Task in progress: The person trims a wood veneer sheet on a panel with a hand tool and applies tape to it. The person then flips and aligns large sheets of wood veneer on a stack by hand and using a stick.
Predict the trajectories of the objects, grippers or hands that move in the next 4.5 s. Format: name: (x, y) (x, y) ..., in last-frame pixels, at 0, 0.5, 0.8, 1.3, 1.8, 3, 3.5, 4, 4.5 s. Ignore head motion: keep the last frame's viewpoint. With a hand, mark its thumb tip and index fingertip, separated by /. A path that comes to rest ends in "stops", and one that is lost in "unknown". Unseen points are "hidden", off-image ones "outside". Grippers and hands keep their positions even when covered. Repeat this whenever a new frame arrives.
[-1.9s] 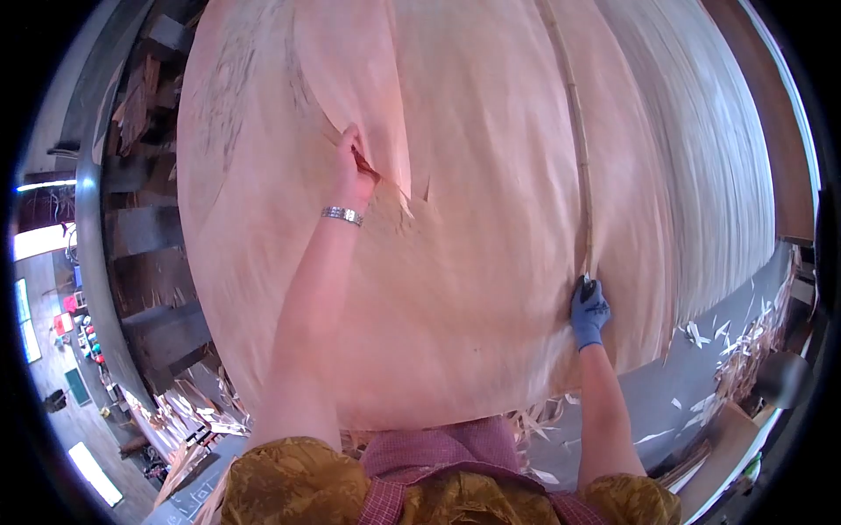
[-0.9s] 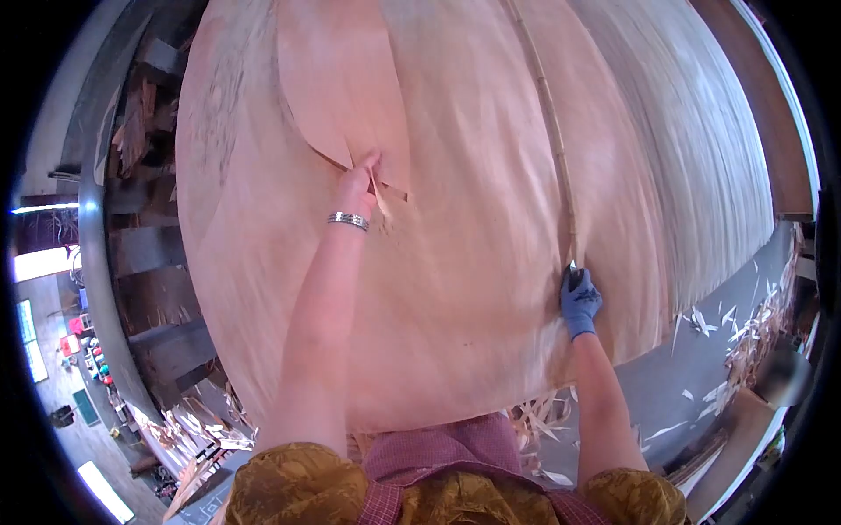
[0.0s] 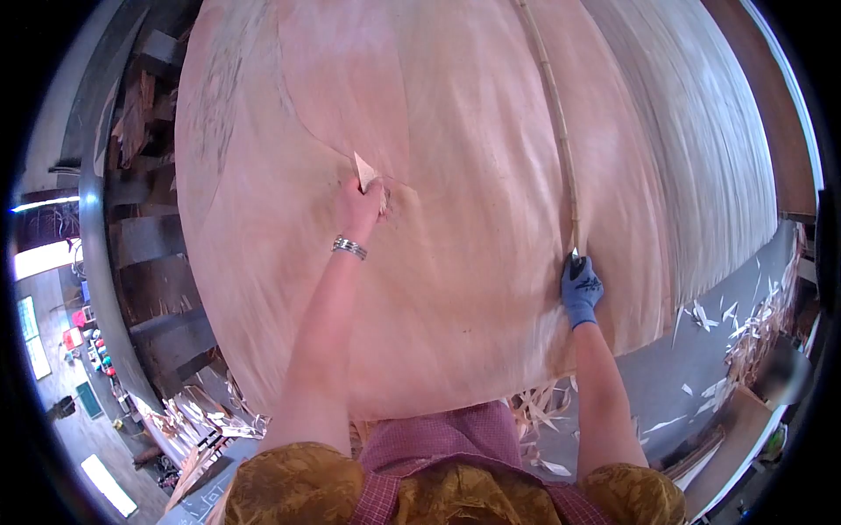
long bamboo stick: (559, 112) (559, 115) (558, 113) (555, 93) (405, 186) (317, 185) (316, 174) (159, 274) (112, 358)
small black trimming knife: (576, 264) (576, 262) (576, 263) (577, 265) (477, 376) (395, 383) (398, 387) (280, 421) hidden
small pointed veneer scrap: (367, 175) (367, 182) (361, 187) (378, 192) (378, 192) (378, 192) (378, 192) hidden hidden
dark-streaked veneer offcut: (223, 89) (223, 89) (223, 89) (223, 89) (223, 89) (216, 121) (202, 140) (178, 389) (223, 477)
left hand: (381, 178)/(375, 190) (369, 188)/(364, 205) (399, 207)/(367, 172) (435, 287)/(421, 247) (336, 468)/(314, 452) (205, 227)/(183, 224) (172, 245)/(173, 246) (221, 436)/(226, 436) (223, 481)/(226, 479)
right hand: (570, 257)/(578, 266) (570, 257)/(577, 266) (570, 257)/(577, 266) (572, 261)/(579, 266) (463, 372)/(473, 377) (387, 375)/(397, 384) (388, 379)/(396, 387) (272, 418)/(280, 424) (180, 420)/(186, 423)

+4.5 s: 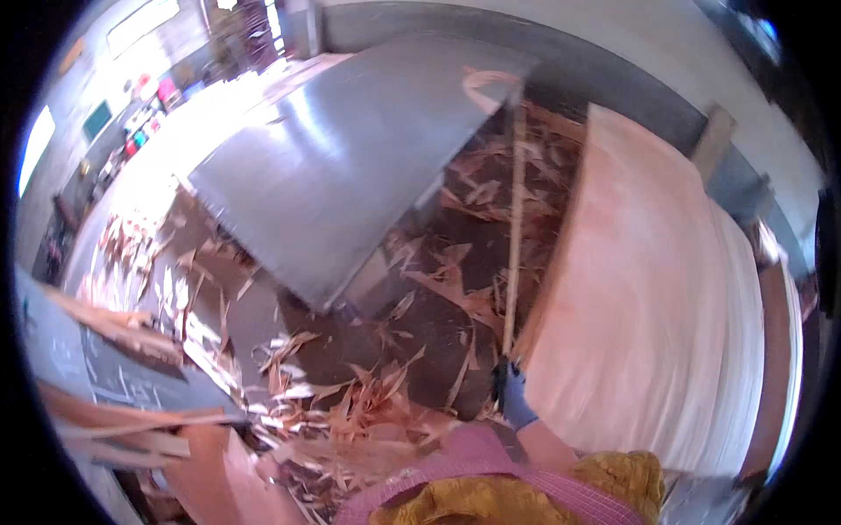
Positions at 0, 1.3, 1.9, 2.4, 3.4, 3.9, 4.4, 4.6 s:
long bamboo stick: (515, 230) (193, 128) (187, 117) (182, 116) (204, 138) stops
small black trimming knife: hidden (187, 171) (175, 157) (165, 153) (180, 165) (178, 164) hidden hidden
dark-streaked veneer offcut: (342, 453) (100, 290) hidden hidden hidden hidden hidden hidden
large veneer sheet with dark knot: (296, 76) (296, 76) (296, 76) (296, 76) (196, 145) (194, 145) (194, 134) (195, 127)
left hand: (269, 441)/(272, 441) (135, 289)/(136, 290) (134, 248)/(136, 252) (143, 183)/(145, 184) (169, 162)/(170, 162) (170, 162)/(170, 165) (172, 145)/(172, 147) (178, 142)/(177, 142)
right hand: (505, 360)/(498, 369) (185, 167)/(185, 176) (174, 155)/(173, 160) (165, 151)/(163, 157) (180, 164)/(179, 168) stops

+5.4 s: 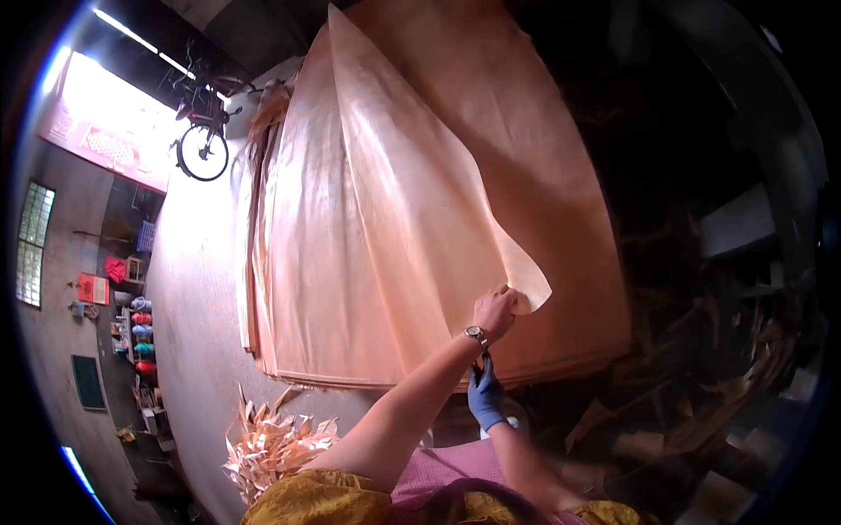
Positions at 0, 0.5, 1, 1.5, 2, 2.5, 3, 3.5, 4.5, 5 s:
long bamboo stick: hidden hidden (611, 356) (742, 399) hidden hidden hidden hidden hidden hidden
large veneer sheet with dark knot: (440, 197) (496, 169) (505, 149) (728, 160) hidden hidden hidden hidden hidden hidden
left hand: (509, 308)/(514, 301) (591, 299)/(590, 291) (578, 351)/(579, 330) (693, 344)/(689, 324) unknown
right hand: (471, 368)/(484, 353) (493, 367)/(498, 364) (595, 358)/(594, 369) (758, 352)/(756, 370) unknown

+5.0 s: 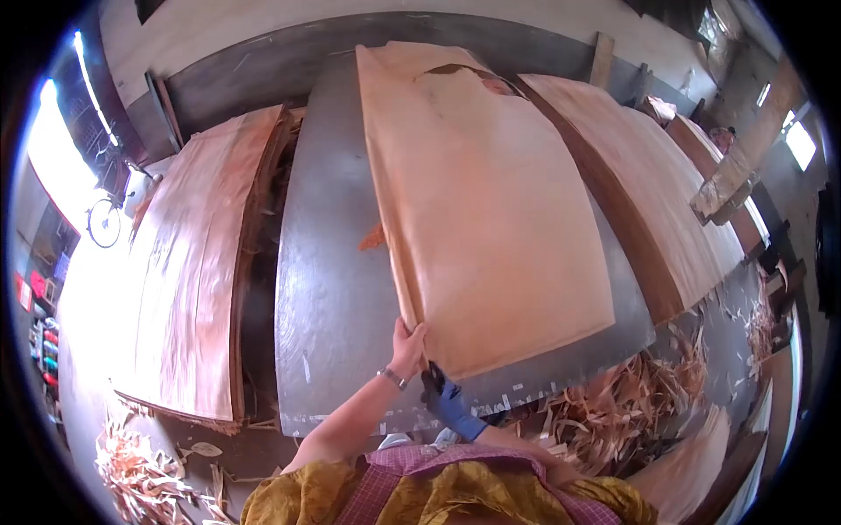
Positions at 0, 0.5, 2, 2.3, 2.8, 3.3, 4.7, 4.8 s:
long bamboo stick: (410, 302) (367, 302) (393, 278) (397, 275) (388, 274) (395, 275) (415, 267) (417, 279)
small black trimming knife: (435, 375) (554, 324) (613, 329) (602, 322) (603, 320) (651, 300) (621, 314) (623, 322)
large veneer sheet with dark knot: (480, 210) (474, 228) (533, 249) (525, 257) (525, 239) (556, 244) (536, 232) (536, 231)
left hand: (424, 323)/(417, 318) (382, 350)/(377, 343) (405, 355)/(394, 343) (405, 353)/(391, 340) (401, 353)/(389, 342) (407, 351)/(396, 343) (429, 342)/(421, 341) (431, 354)/(423, 353)
right hand: (423, 379)/(426, 366) (553, 324)/(565, 311) (609, 327)/(616, 321) (599, 324)/(605, 314) (599, 321)/(602, 317) (653, 307)/(659, 292) (623, 315)/(627, 307) (625, 321)/(629, 312)

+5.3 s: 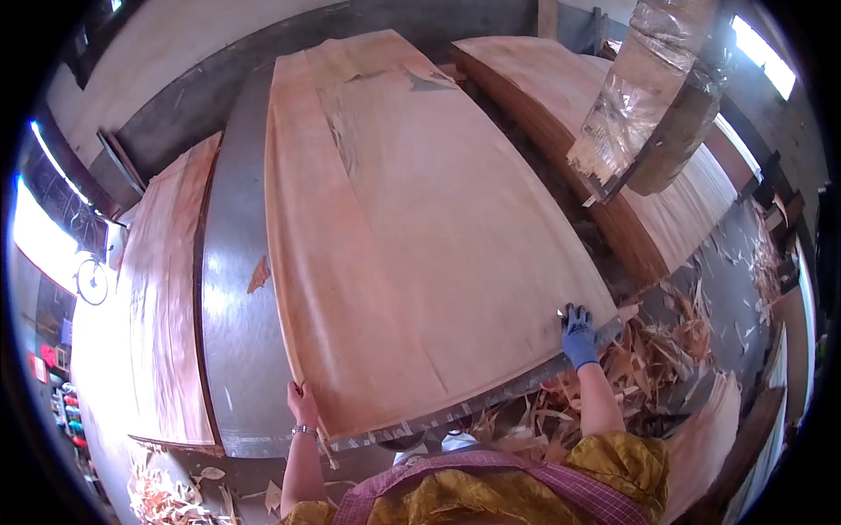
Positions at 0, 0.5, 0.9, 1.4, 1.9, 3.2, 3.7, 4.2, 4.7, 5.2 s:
long bamboo stick: (279, 302) (275, 310) (270, 310) (263, 325) (256, 332) (244, 280) (247, 305) (280, 295) (327, 259) (352, 261)
small black trimming knife: (562, 318) (558, 321) (548, 321) (416, 381) (412, 378) (293, 405) (292, 420) (335, 419) (412, 389) (427, 381)
large veneer sheet with dark knot: (414, 230) (404, 232) (396, 233) (344, 242) (320, 259) (248, 278) (254, 278) (276, 282) (287, 276) (308, 269)
left hand: (305, 383)/(303, 388) (301, 387)/(300, 392) (295, 387)/(290, 389) (303, 403)/(284, 383) (301, 406)/(281, 384) (202, 374)/(207, 377) (207, 380)/(207, 383) (219, 385)/(221, 387) stops
right hand: (565, 320)/(571, 306) (560, 325)/(566, 308) (546, 327)/(553, 310) (411, 387)/(426, 367) (410, 384)/(416, 372) (288, 410)/(300, 396) (288, 422)/(297, 412) (330, 418)/(357, 400) (409, 390)/(417, 374) (425, 379)/(433, 363)

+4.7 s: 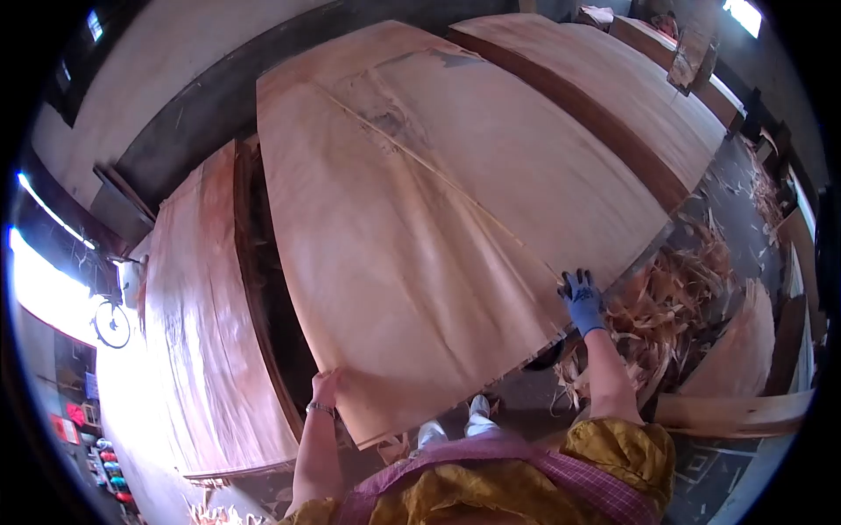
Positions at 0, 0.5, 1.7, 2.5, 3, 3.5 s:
long bamboo stick: (460, 190) (480, 190) (499, 214) (336, 245) (324, 242) (292, 189)
small black trimming knife: (564, 287) (568, 281) (569, 287) (402, 340) (387, 349) (322, 267)
large veneer sheet with dark knot: (427, 210) (444, 202) (452, 234) (396, 212) (480, 170) (480, 170)
left hand: (341, 367)/(339, 370) (341, 359)/(340, 363) (333, 374)/(319, 375) (353, 382)/(341, 365) (270, 405)/(269, 396) (220, 345)/(221, 346)
right hand: (561, 291)/(566, 272) (566, 281)/(570, 263) (565, 291)/(570, 275) (399, 342)/(415, 335) (380, 348)/(397, 328) (316, 264)/(324, 257)

